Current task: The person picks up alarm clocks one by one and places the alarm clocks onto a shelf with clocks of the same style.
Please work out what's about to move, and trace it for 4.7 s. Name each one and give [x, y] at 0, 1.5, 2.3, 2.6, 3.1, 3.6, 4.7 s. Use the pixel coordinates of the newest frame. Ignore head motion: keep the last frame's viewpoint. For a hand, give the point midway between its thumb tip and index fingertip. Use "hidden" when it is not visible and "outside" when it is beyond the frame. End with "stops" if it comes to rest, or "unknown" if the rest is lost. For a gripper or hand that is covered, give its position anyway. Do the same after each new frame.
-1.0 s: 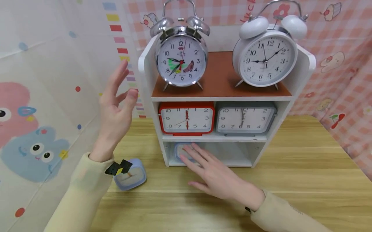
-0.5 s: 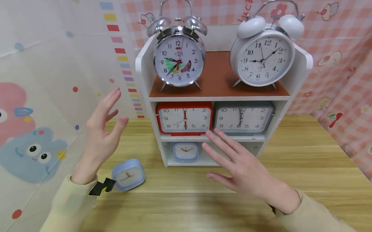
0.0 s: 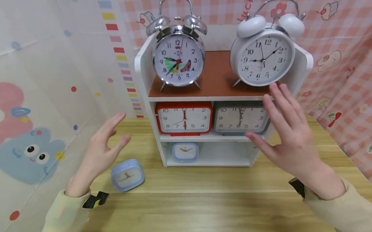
small light blue square alarm clock: [128, 175] [129, 175] [128, 175] [128, 175] [140, 175] [160, 176] [213, 177]
left hand: [130, 125] [137, 161] [132, 165] [132, 165] [144, 167] [164, 170] [215, 171]
right hand: [251, 115] [285, 75] stops

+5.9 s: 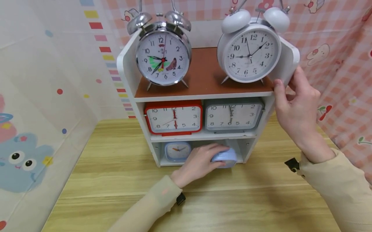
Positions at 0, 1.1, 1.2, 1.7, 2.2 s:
small light blue square alarm clock: [224, 158] [225, 151] stops
left hand: [225, 155] [227, 147] [227, 147] [226, 149] [227, 146]

